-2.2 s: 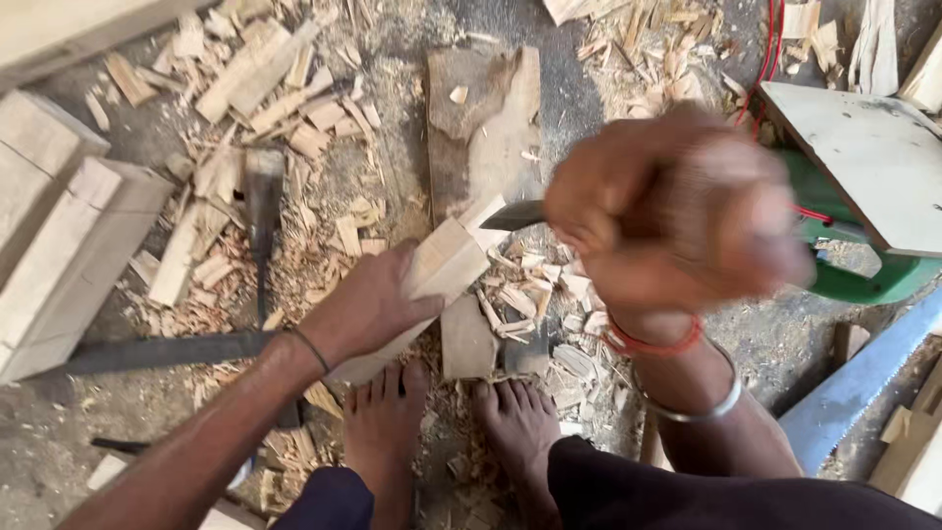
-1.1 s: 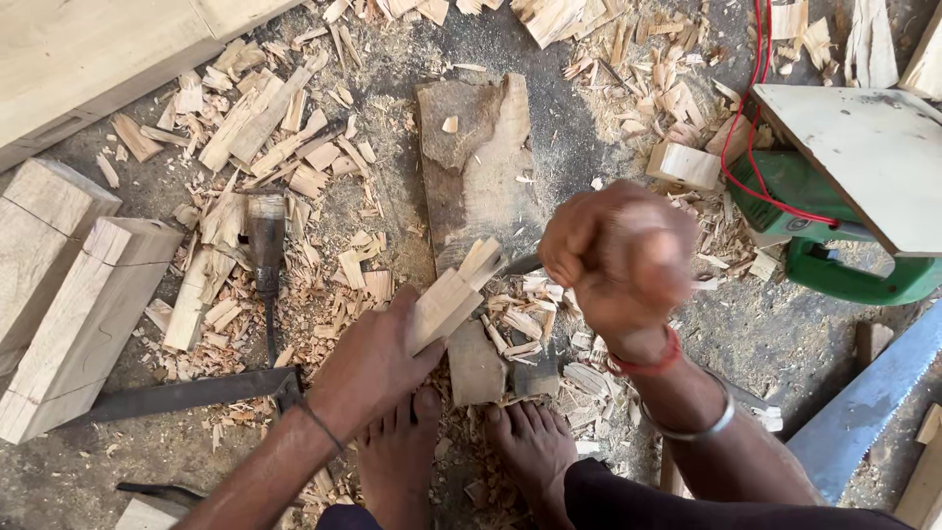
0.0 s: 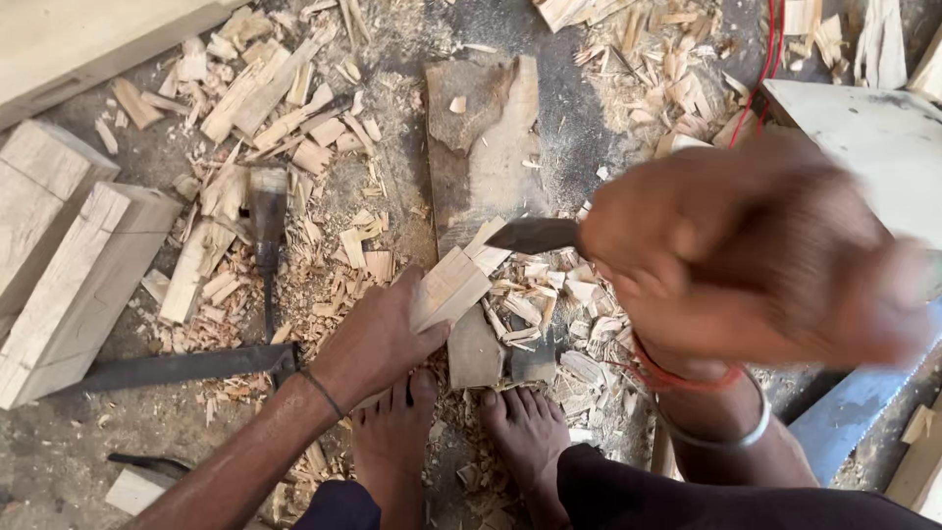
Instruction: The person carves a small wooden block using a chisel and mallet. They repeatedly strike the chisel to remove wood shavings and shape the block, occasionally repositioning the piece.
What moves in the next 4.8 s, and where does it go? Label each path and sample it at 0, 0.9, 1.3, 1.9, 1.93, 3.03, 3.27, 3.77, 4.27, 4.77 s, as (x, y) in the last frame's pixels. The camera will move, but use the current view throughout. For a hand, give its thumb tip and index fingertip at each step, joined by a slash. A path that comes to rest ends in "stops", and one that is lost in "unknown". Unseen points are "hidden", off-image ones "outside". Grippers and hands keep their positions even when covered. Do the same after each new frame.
small notched wooden block: (439, 299) (440, 295) (439, 299) (446, 254) (447, 257) (448, 271) stops
wide chisel with wooden handle: (633, 238) (555, 258) (596, 252) (596, 228) (596, 229) (661, 219) (613, 209) (662, 208) (577, 214) (603, 222)
left hand: (446, 331)/(417, 281) (447, 334)/(419, 278) (444, 330)/(416, 280) (444, 283)/(414, 209) (444, 283)/(412, 213) (446, 309)/(417, 259) stops
right hand: (733, 284)/(636, 235) (494, 385)/(506, 375) (497, 409)/(500, 392) (672, 221)/(597, 218) (649, 240)/(582, 231) (497, 398)/(510, 389) (495, 403)/(504, 388) (501, 405)/(503, 390) (574, 276)/(553, 255) (681, 231)/(617, 212)

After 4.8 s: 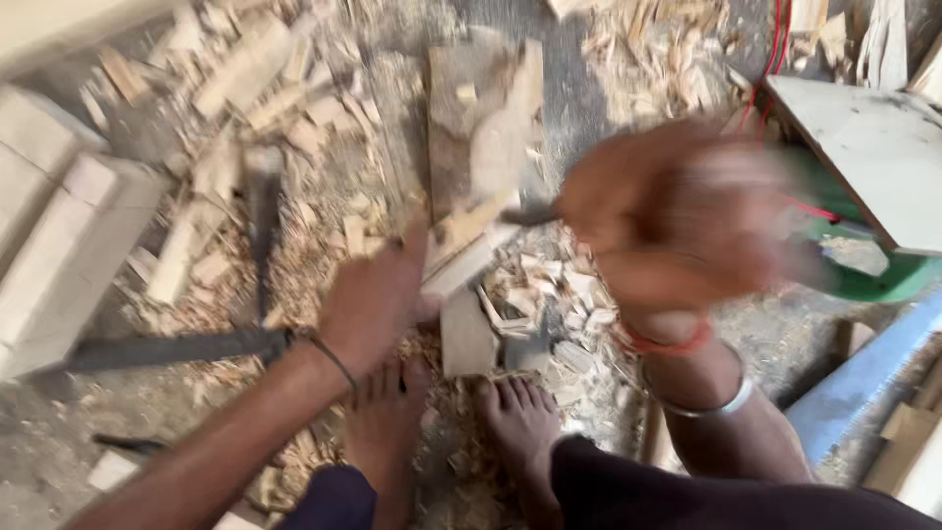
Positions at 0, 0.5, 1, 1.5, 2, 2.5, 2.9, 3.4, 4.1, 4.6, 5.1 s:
wide chisel with wooden handle: (611, 213) (575, 207) (576, 213) (598, 205) (581, 215) (545, 218) (561, 217) (542, 215) (552, 197) (597, 188) (613, 191)
right hand: (690, 225)/(624, 204) (705, 184)/(617, 184) (629, 193)/(571, 221) (772, 183)/(633, 190) (645, 212)/(582, 223) (638, 190)/(584, 186) (655, 189)/(594, 191) (596, 192)/(556, 200) (619, 174)/(584, 189) (642, 166)/(606, 190) (650, 170)/(612, 198)

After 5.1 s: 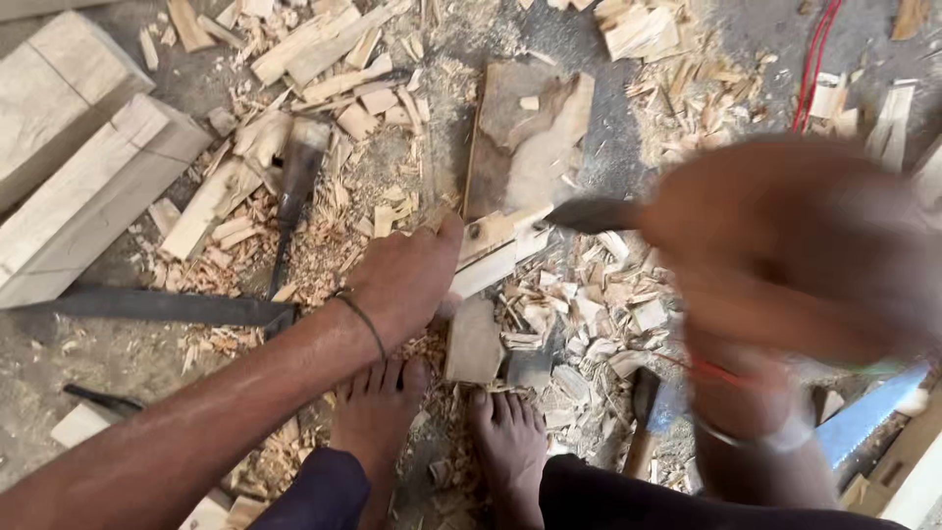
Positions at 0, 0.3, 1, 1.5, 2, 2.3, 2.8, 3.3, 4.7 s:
small notched wooden block: (474, 258) (473, 261) (472, 259) (469, 259) (429, 203) (428, 205) (468, 198) (458, 212) (501, 213)
wide chisel with wooden handle: (665, 221) (681, 213) (629, 228) (641, 218) (613, 235) (610, 239) (835, 349) hidden outside
left hand: (448, 289)/(442, 234) (450, 291)/(443, 241) (449, 285)/(443, 241) (458, 299)/(447, 234) (439, 225)/(426, 227) (446, 227)/(390, 174) (462, 213)/(491, 184) (518, 182)/(492, 165) (515, 201)/(505, 181)
right hand: (712, 206)/(657, 228) (731, 210)/(671, 236) (654, 208)/(597, 207) (661, 207)/(618, 222) (704, 222)/(628, 223) (699, 217)/(625, 214) (449, 398)/(482, 393) (491, 424)/(517, 426) outside

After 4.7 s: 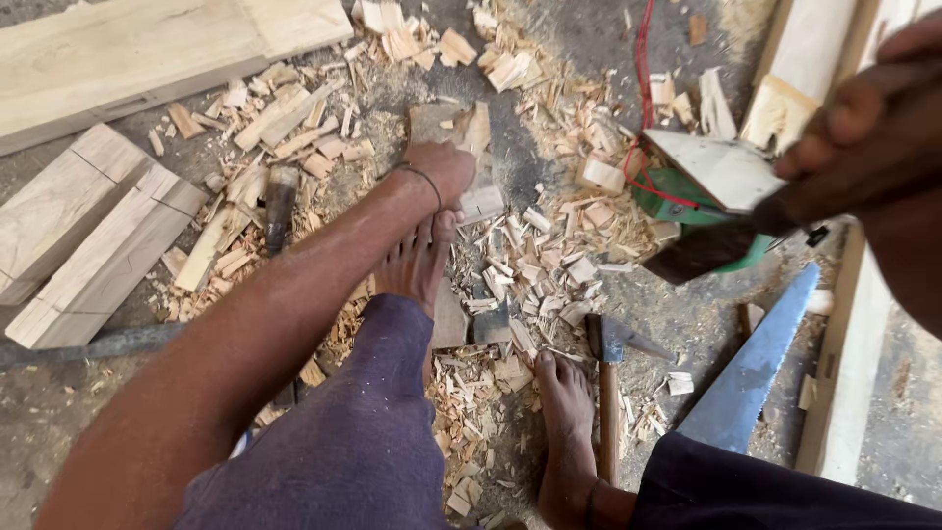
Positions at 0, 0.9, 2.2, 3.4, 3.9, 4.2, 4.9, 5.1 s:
small notched wooden block: (439, 206) hidden (391, 218) stops
wide chisel with wooden handle: (795, 203) (548, 80) (551, 133) (533, 112) (562, 135) (539, 154) (528, 106) (531, 117)
adze-style hammer with wooden handle: (608, 386) (608, 386) (725, 302) (696, 179) (738, 197) (671, 197) (694, 187) (709, 188)
left hand: (455, 208)/(444, 195) (603, 84)/(561, 116) (592, 162)/(577, 100) (578, 136)/(562, 91) (590, 163)/(577, 103) (580, 186)/(573, 134) (570, 136)/(546, 89) (573, 136)/(558, 91)
right hand: (793, 174)/(758, 181) (664, 298)/(679, 271) (708, 297)/(703, 297) (667, 177)/(702, 230) (742, 145)/(738, 213) (639, 190)/(670, 224) (659, 183)/(680, 240) (683, 170)/(709, 227)

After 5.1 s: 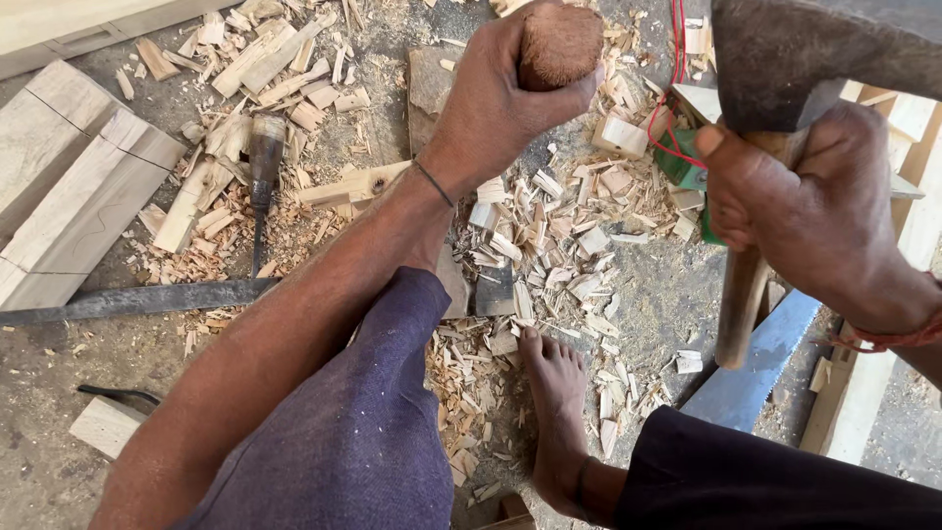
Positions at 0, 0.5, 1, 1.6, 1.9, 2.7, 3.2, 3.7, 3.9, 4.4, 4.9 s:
wide chisel with wooden handle: (548, 62) (566, 58) (572, 64) (559, 107) (547, 118) (532, 30) (532, 37) (558, 44) (547, 68) (528, 83) (530, 30)
adze-style hammer with wooden handle: (768, 155) (758, 159) (814, 142) (783, 134) (764, 105) (815, 154) (794, 151) (827, 98) (685, 128) (669, 152) (734, 127)
left hand: (596, 86)/(581, 31) (609, 93)/(589, 29) (612, 101)/(595, 18) (581, 152)/(575, 96) (579, 151)/(570, 87) (577, 47)/(550, 29) (573, 63)/(560, 38) (587, 81)/(574, 13) (584, 98)/(577, 46) (567, 101)/(556, 69) (583, 44)/(565, 18)
right hand: (727, 131)/(752, 201) (702, 141)/(730, 210) (780, 97)/(769, 170) (669, 134)/(662, 127) (711, 89)/(712, 176) (770, 122)/(764, 202) (749, 139)/(750, 219) (731, 64)/(720, 106) (656, 109)/(636, 89) (628, 145)/(639, 174) (689, 93)/(709, 164)

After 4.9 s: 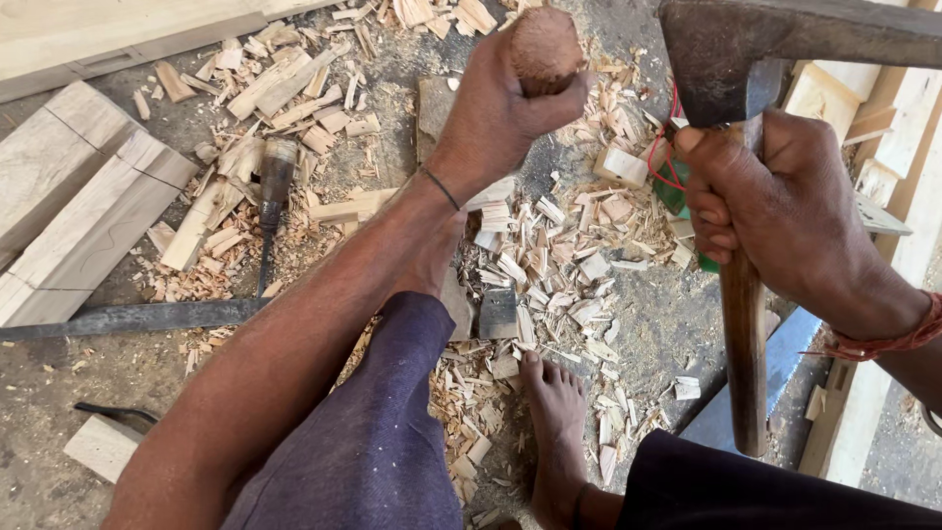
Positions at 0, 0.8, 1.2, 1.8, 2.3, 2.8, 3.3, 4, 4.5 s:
small notched wooden block: (383, 205) (383, 205) (383, 205) (383, 205) (383, 205) (383, 205) (383, 205) (383, 205) (431, 196)
wide chisel with wooden handle: (540, 69) (561, 77) (576, 82) (577, 78) (566, 93) (561, 105) (548, 110) (470, 54) (361, 170)
adze-style hammer with wooden handle: (736, 169) (741, 183) (744, 184) (740, 181) (698, 159) (680, 152) (717, 141) (758, 198) (731, 239)
left hand: (591, 85)/(574, 59) (606, 98)/(591, 66) (619, 107)/(600, 57) (617, 110)/(600, 63) (606, 122)/(593, 82) (592, 133)/(586, 102) (582, 140)/(561, 80) (493, 85)/(489, 47) (380, 224)/(353, 202)
right hand: (693, 136)/(712, 203) (700, 146)/(713, 204) (699, 148)/(716, 196) (703, 143)/(713, 192) (655, 134)/(660, 162) (645, 130)/(658, 173) (677, 117)/(681, 171) (699, 175)/(699, 195) (670, 226)/(670, 238)

